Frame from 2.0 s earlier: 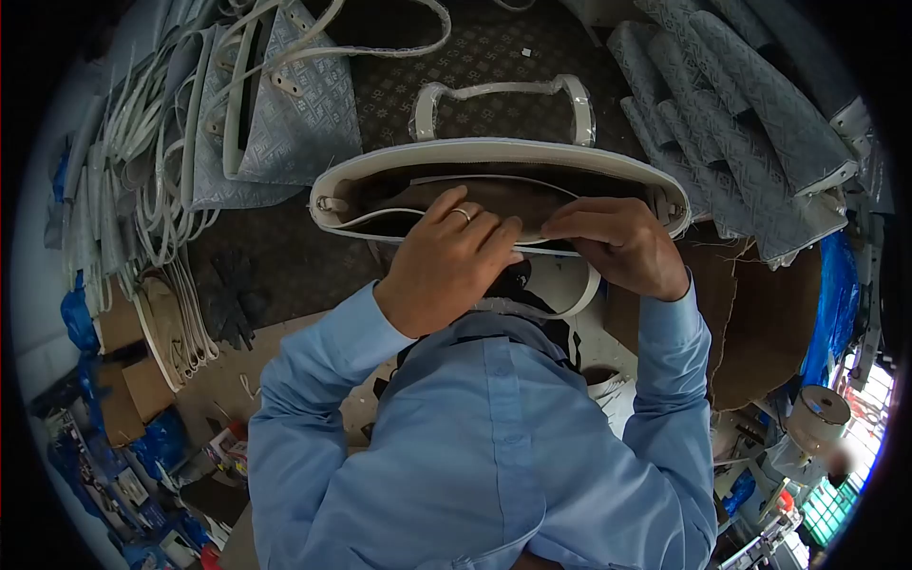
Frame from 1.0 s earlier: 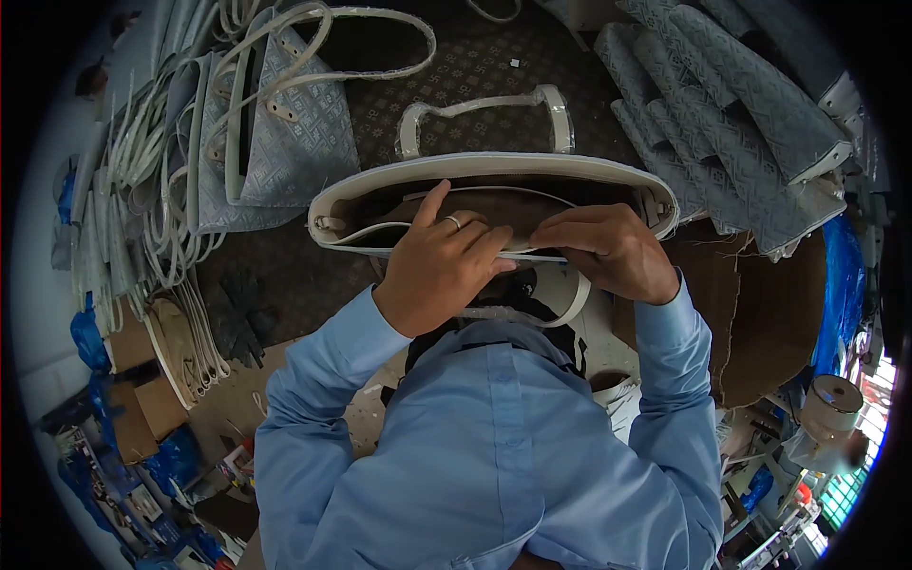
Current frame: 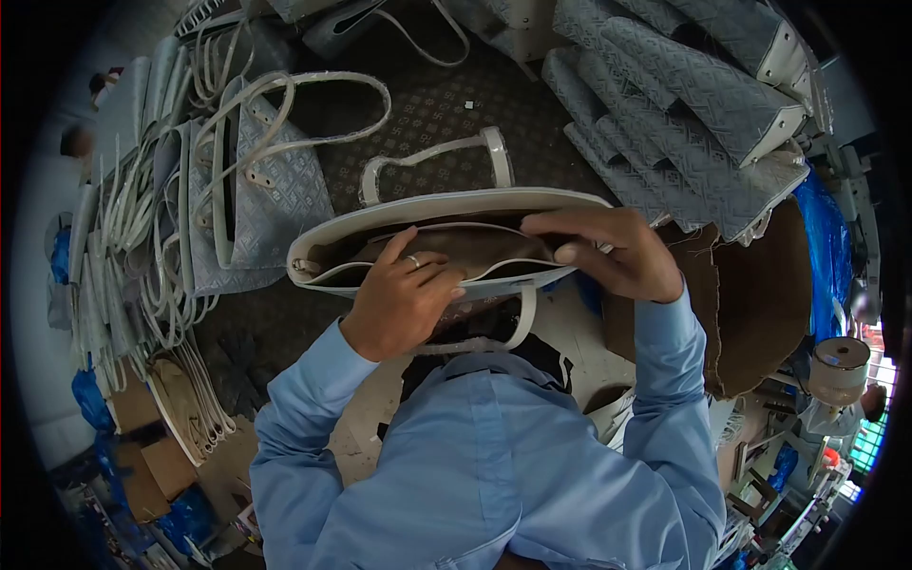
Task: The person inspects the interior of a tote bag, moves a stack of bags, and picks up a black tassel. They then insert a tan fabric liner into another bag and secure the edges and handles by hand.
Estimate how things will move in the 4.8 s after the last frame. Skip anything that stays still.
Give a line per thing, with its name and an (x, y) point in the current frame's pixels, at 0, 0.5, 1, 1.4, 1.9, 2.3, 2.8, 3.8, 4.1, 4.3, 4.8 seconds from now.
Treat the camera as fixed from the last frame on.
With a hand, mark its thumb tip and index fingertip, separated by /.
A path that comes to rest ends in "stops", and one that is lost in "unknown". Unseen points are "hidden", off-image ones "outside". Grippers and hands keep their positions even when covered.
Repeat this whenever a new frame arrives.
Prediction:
grey patterned tote bag with tan lining: (459, 245) (462, 254) (459, 253) (463, 253) (479, 246) (477, 231) (467, 229) (416, 271) (421, 277) (421, 276) (410, 276)
left hand: (461, 294)/(457, 280) (483, 306)/(474, 292) (512, 310)/(500, 296) (580, 295)/(557, 291) (596, 273)/(572, 268) (607, 248)/(584, 246) (582, 237)/(578, 213) (350, 303)/(376, 283) (350, 323)/(382, 317) (347, 321)/(366, 318) (346, 346)/(355, 314)
right hand: (556, 261)/(534, 223) (578, 283)/(586, 262) (585, 283)/(584, 256) (589, 285)/(590, 230) (611, 196)/(567, 187) (601, 168)/(553, 169) (625, 149)/(567, 154) (463, 311)/(457, 284) (463, 321)/(455, 294) (467, 325)/(458, 296) (423, 341)/(419, 312)

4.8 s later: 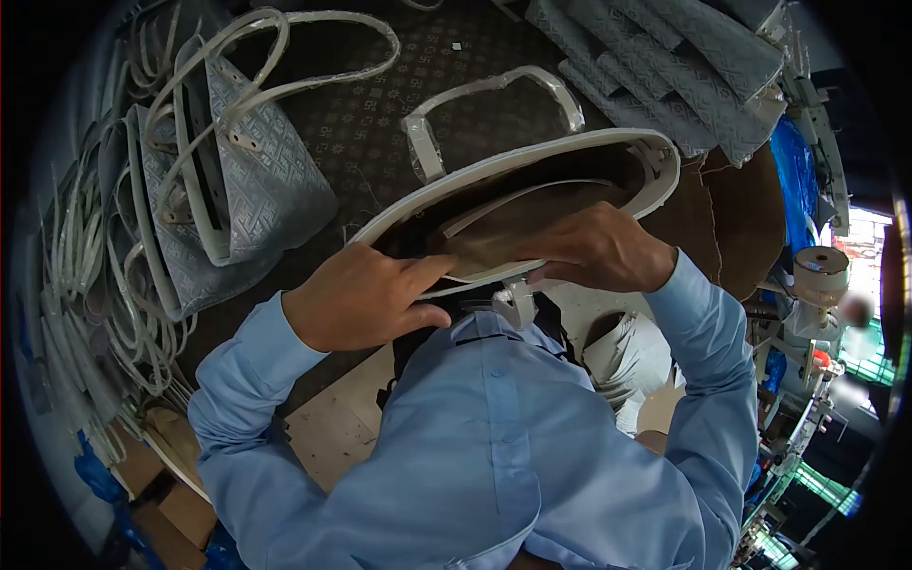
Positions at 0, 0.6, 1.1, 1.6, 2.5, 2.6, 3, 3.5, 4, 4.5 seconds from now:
grey patterned tote bag with tan lining: (513, 214) (504, 217) (500, 219) (490, 228) (504, 238) (501, 238) (523, 217) (558, 202) (542, 205) (558, 211)
left hand: (449, 318)/(446, 275) (419, 302)/(417, 283) (429, 314)/(354, 235) (365, 313)/(331, 223) (332, 286)/(353, 240) (343, 313)/(348, 276) (364, 301)/(368, 290) (373, 271)/(342, 230) (379, 245)/(381, 220) (451, 212)/(438, 200)
right hand: (537, 288)/(520, 256) (498, 315)/(488, 286) (448, 310)/(450, 288) (424, 335)/(425, 318) (402, 332)/(416, 307) (411, 327)/(416, 303) (412, 329)/(400, 311) (609, 256)/(604, 227) (648, 152)/(631, 130) (633, 153)/(615, 136)

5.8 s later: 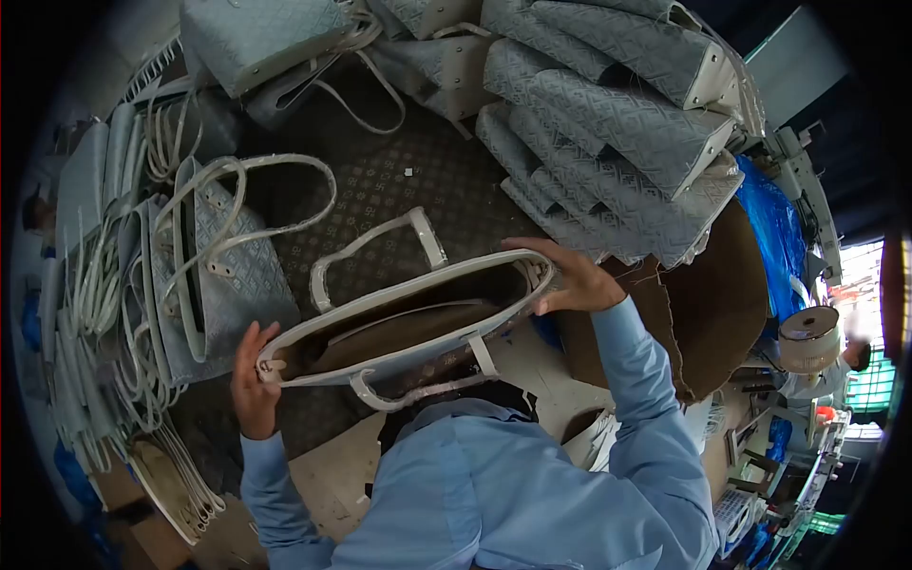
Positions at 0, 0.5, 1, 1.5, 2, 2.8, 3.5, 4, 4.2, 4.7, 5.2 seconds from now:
grey patterned tote bag with tan lining: (410, 325) (413, 332) (399, 336) (423, 336) (445, 330) (396, 360) (396, 39) hidden hidden outside outside
left hand: (286, 366)/(266, 320) (306, 383)/(288, 352) (299, 386)/(286, 357) (328, 342)/(320, 311) (496, 323)/(494, 257) (341, 342)/(320, 329) (159, 134)/(179, 120) unknown
right hand: (528, 305)/(508, 246) (520, 294)/(515, 262) (524, 300)/(513, 256) (527, 303)/(515, 258) (526, 308)/(524, 263) (450, 322)/(437, 295) (524, 338)/(534, 325) (522, 338)/(520, 333) (563, 321)/(561, 318) (566, 294)/(562, 290) (564, 307)/(562, 300)

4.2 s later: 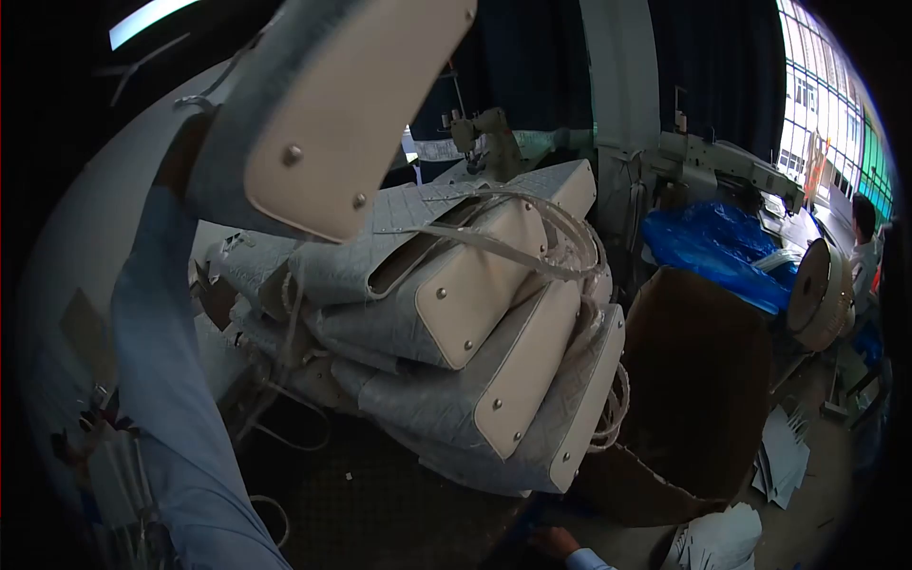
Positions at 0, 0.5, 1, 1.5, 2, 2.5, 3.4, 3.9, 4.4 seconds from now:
grey patterned tote bag with tan lining: (328, 114) (406, 221) (397, 206) stops
grey patterned tote bag, unlined: (244, 569) (244, 569) (244, 569) (244, 569) (244, 569) (244, 569) (244, 569) outside (289, 564)
left hand: (213, 102)/(227, 113) (325, 226)/(320, 229) (269, 346)/(274, 337) (322, 455)/(332, 453) (420, 517)/(422, 521) (430, 553)/(429, 553) outside outside outside
right hand: (528, 543)/(531, 537) (524, 516)/(524, 511) (531, 525)/(530, 517) (559, 534)/(555, 527) unknown

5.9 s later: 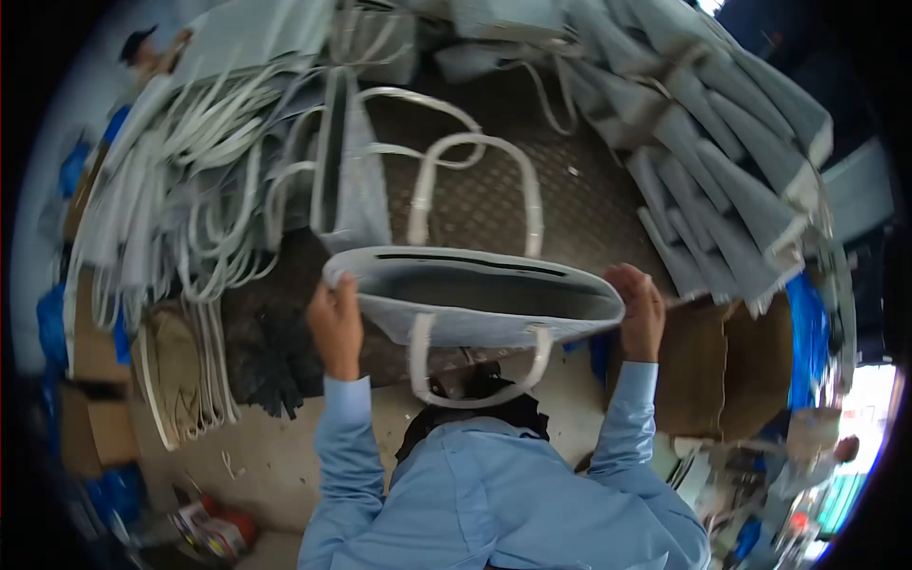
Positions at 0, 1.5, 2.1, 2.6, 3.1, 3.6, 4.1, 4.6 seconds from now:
grey patterned tote bag, unlined: (473, 296) (498, 263) (513, 204) (484, 244) (473, 265) stops
left hand: (347, 272)/(348, 274) (530, 196)/(533, 184) (570, 205)/(584, 187) (279, 379)/(269, 371) (299, 344)/(288, 328) (292, 354)/(284, 340) (281, 393)/(271, 384) (277, 390)/(271, 380)
right hand: (645, 278)/(622, 268) (504, 390)/(493, 368) (625, 251)/(615, 220) (567, 288)/(563, 272) (483, 342)/(514, 309) (280, 349)/(265, 336) (300, 359)/(292, 349) (220, 310)/(223, 303)

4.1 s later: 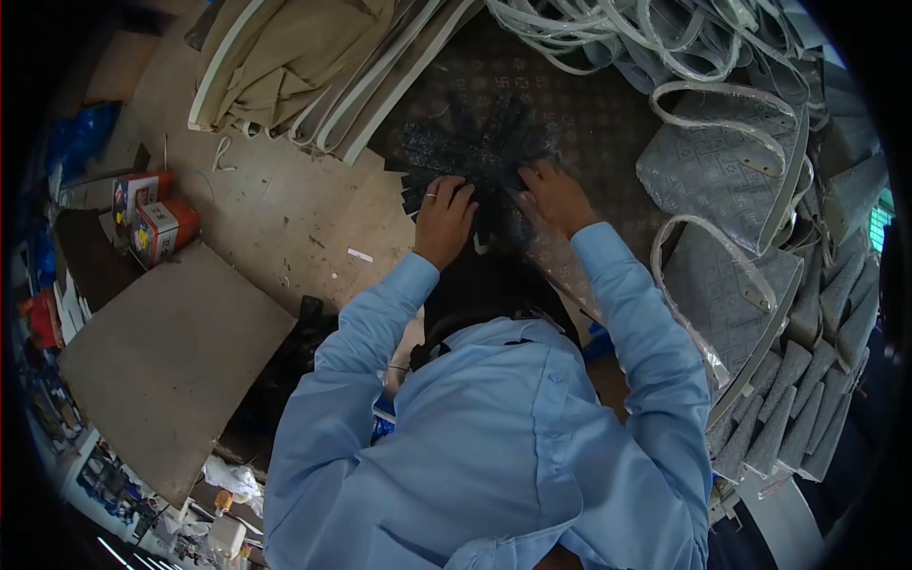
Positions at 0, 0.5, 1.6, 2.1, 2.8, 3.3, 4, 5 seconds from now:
long black strip: hidden (579, 42) hidden (452, 148) (736, 426) (714, 310) (477, 189) hidden
long black strip: hidden hidden (466, 144) (520, 50) (606, 218) (639, 333) (466, 186) hidden
left hand: (472, 205)/(474, 187) (471, 198)/(476, 180) (455, 119)/(449, 119) outside (865, 368)/(870, 346) (724, 247)/(719, 188) (440, 74)/(443, 68) unknown
right hand: (527, 193)/(527, 173) (589, 95)/(591, 90) (479, 196)/(480, 179) (542, 226)/(554, 189) (708, 436)/(712, 432) (673, 386)/(685, 357) (497, 240)/(501, 217) (570, 302)/(571, 288)

